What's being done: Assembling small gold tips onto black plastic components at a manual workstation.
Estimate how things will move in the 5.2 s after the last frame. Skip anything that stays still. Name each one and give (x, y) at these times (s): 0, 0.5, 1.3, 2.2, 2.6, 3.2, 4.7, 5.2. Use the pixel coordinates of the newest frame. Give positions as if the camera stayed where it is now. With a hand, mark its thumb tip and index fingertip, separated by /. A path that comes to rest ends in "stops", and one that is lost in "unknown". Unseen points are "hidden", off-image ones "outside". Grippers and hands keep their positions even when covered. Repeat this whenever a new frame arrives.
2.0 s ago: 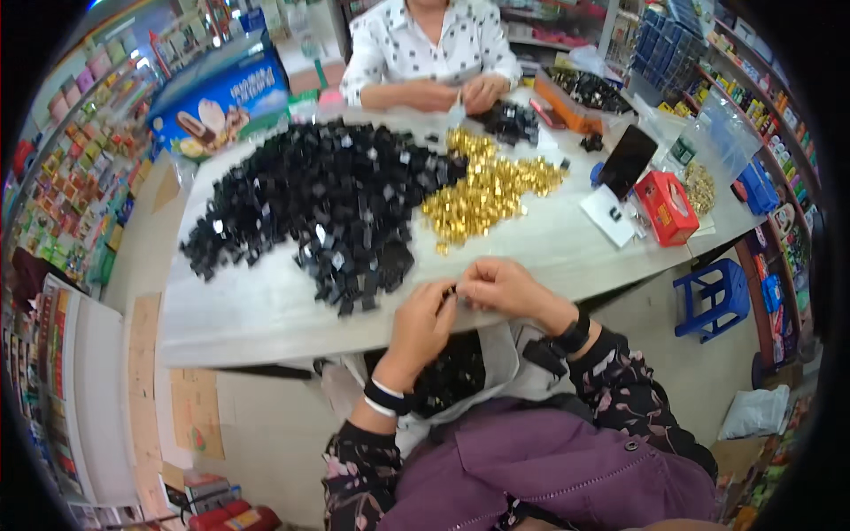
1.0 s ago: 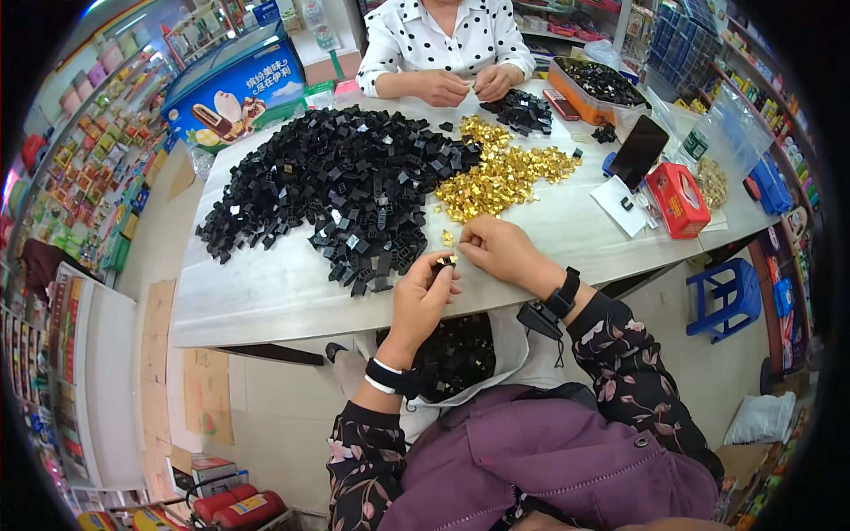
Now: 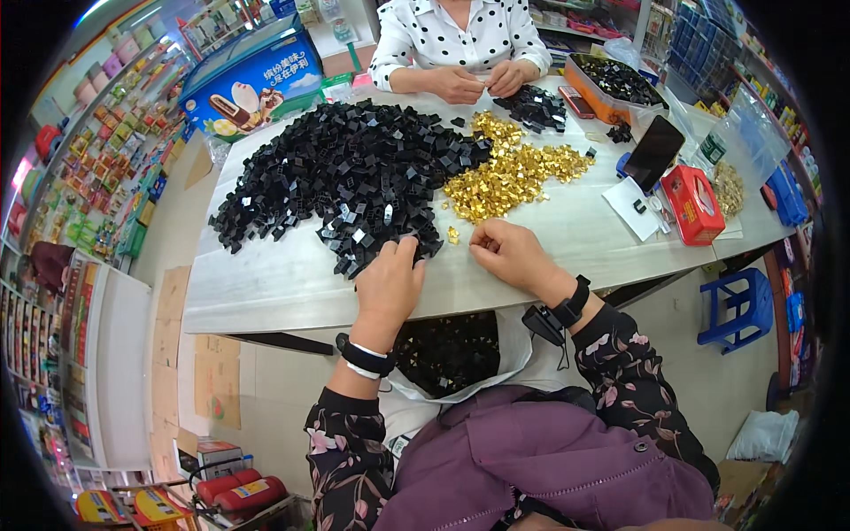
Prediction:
black plastic component: hidden (414, 253) (460, 268) (436, 261) (455, 266) (453, 270) hidden hidden
left hand: (421, 264)/(412, 248) (421, 259)/(411, 249) (462, 278)/(464, 263) (450, 262)/(439, 248) (462, 275)/(460, 258) (458, 275)/(462, 260) (443, 260)/(432, 246) (434, 262)/(423, 252)
right hand: (476, 250)/(478, 245) (477, 247)/(479, 242) (473, 265)/(477, 271) (473, 250)/(475, 243) (469, 257)/(469, 260) (462, 264)/(465, 271) (482, 259)/(483, 253) (481, 265)/(484, 258)

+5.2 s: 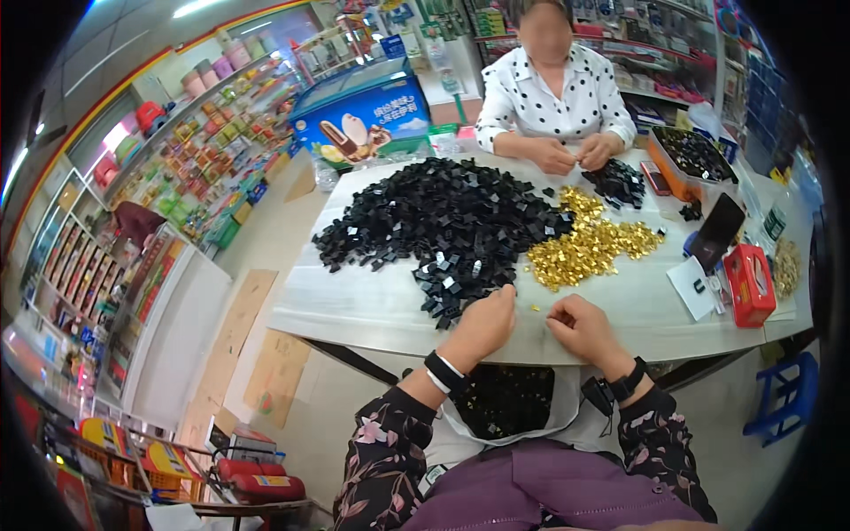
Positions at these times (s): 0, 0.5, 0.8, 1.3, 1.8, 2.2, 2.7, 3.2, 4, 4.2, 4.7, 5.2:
black plastic component: hidden hidden hidden hidden hidden hidden hidden hidden hidden hidden (512, 283) (536, 318)
left hand: (512, 315)/(504, 304) (532, 325)/(538, 311) (530, 325)/(535, 312) (527, 324)/(535, 311) (525, 325)/(532, 314) (526, 318)/(532, 309) (527, 314)/(521, 299) (532, 328)/(535, 314) (531, 328)/(537, 316) (531, 329)/(536, 314) (507, 304)/(511, 297) (533, 328)/(533, 317)
right hand: (551, 324)/(555, 317) (544, 314)/(541, 317) (543, 314)/(540, 322) (538, 313)/(536, 321) (535, 317)/(536, 325) (531, 308)/(535, 318) (544, 309)/(549, 303) (543, 318)/(542, 322) (541, 319)/(543, 327) (547, 308)/(549, 314) (556, 305)/(557, 296) (562, 309)/(567, 302)

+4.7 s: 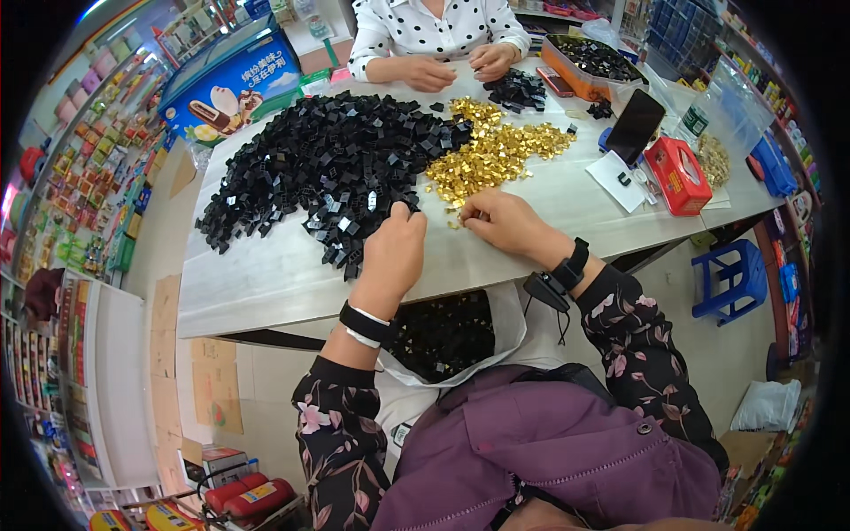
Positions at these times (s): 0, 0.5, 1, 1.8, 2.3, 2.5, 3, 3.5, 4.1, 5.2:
black plastic component: (413, 210) (450, 242) (453, 243) (429, 237) (439, 241) (445, 239) (448, 245) (444, 243) (451, 243) hidden
left hand: (414, 235)/(416, 226) (450, 253)/(447, 241) (457, 253)/(458, 236) (443, 244)/(440, 230) (450, 246)/(442, 230) (454, 249)/(450, 232) (454, 253)/(451, 235) (449, 250)/(451, 233) (453, 254)/(456, 236) (437, 268)/(443, 260)
right hand: (469, 224)/(468, 214) (477, 226)/(481, 218) (465, 240)/(463, 238) (466, 217)/(476, 218) (476, 218)/(478, 214) (463, 234)/(458, 231) (460, 238)/(458, 236) (456, 237)/(460, 240) (464, 239)/(469, 246) (473, 239)/(467, 234)

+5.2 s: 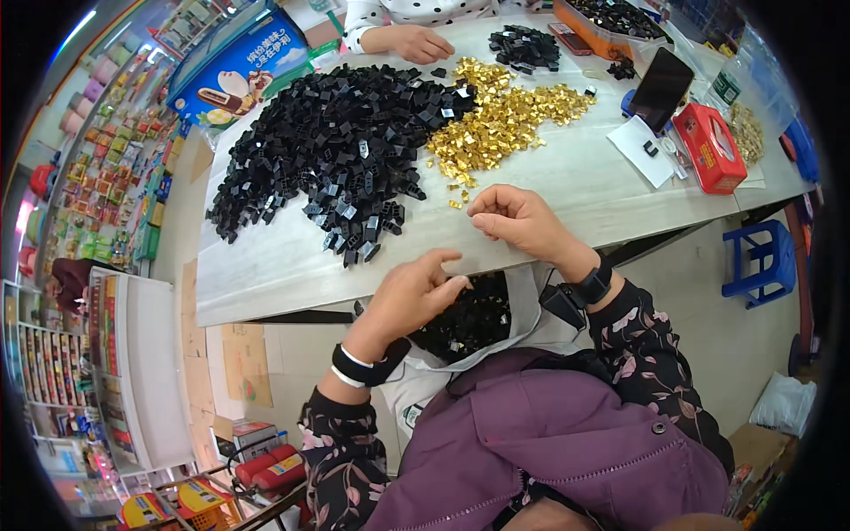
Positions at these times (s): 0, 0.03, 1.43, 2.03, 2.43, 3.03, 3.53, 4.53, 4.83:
black plastic component: hidden hidden (457, 232) (430, 226) (445, 221) (455, 235) (444, 225) hidden hidden
left hand: (438, 252)/(446, 242) (442, 256)/(447, 244) (461, 242)/(463, 224) (443, 231)/(436, 212) (450, 231)/(447, 211) (459, 243)/(460, 225) (450, 234)/(453, 215) (390, 230)/(390, 219) (390, 227)/(392, 221)
right hand: (477, 220)/(471, 214) (478, 221)/(472, 214) (471, 229)/(473, 228) (457, 210)/(463, 199) (466, 206)/(465, 207) (466, 231)/(475, 235) (471, 195)/(479, 197) (483, 199)/(485, 193) (487, 194)/(489, 187)

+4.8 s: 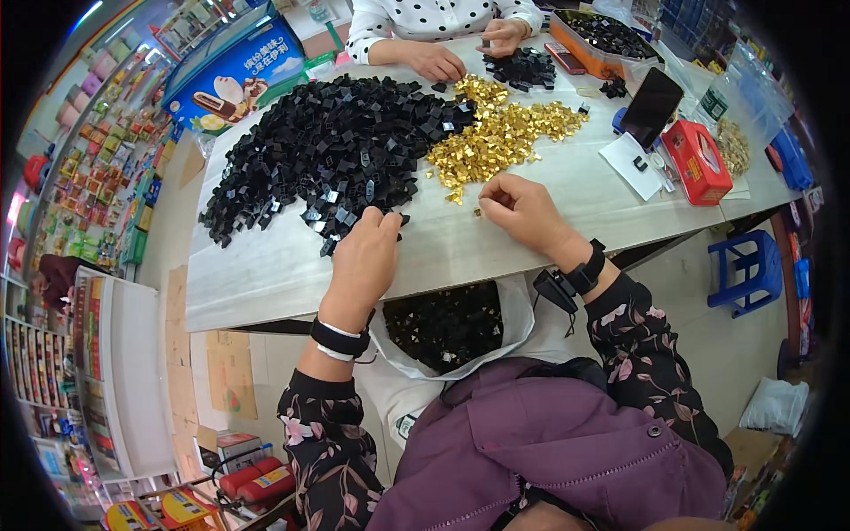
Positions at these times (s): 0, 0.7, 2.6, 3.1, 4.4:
black plastic component: (402, 219) (441, 229) (442, 221) (442, 229) (433, 237)
small gold tip: hidden hidden (451, 218) (451, 224) (441, 233)
left hand: (389, 236)/(391, 230) (442, 239)/(435, 226) (444, 230)/(444, 213) (448, 238)/(448, 219) (434, 242)/(434, 225)
right hand: (485, 205)/(486, 199) (479, 208)/(475, 205) (505, 361)/(483, 369) (528, 354)/(513, 363) (684, 370)/(688, 368)

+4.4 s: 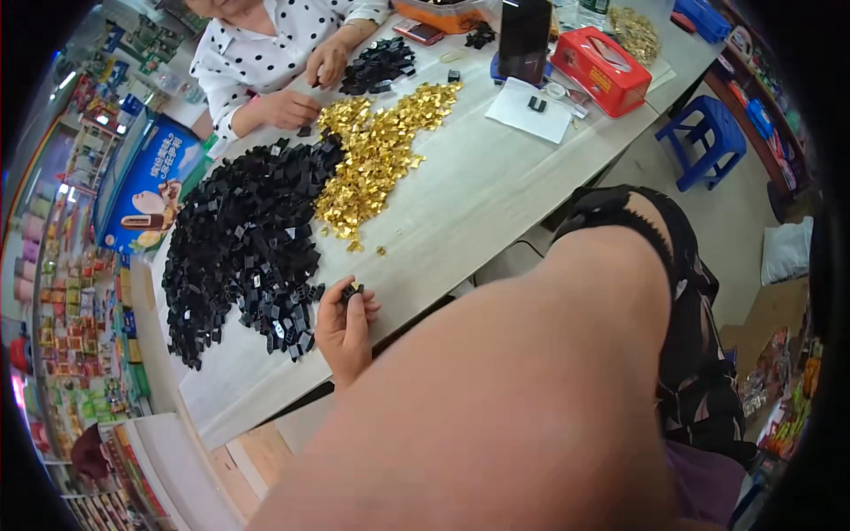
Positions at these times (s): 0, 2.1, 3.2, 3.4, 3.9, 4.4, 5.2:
black plastic component: (352, 293) (361, 287) (351, 287) (351, 281) (348, 275) (348, 276) (342, 280)
left hand: (354, 299)/(348, 281) (367, 297)/(361, 276) (359, 288)/(346, 270) (356, 288)/(349, 267) (347, 283)/(343, 262) stops
right hand: (590, 450)/(576, 471) (708, 484)/(713, 503) (389, 250)/(382, 241) (389, 255)/(383, 244) (385, 251)/(385, 241) (388, 244)/(385, 236) (391, 251)/(390, 245)

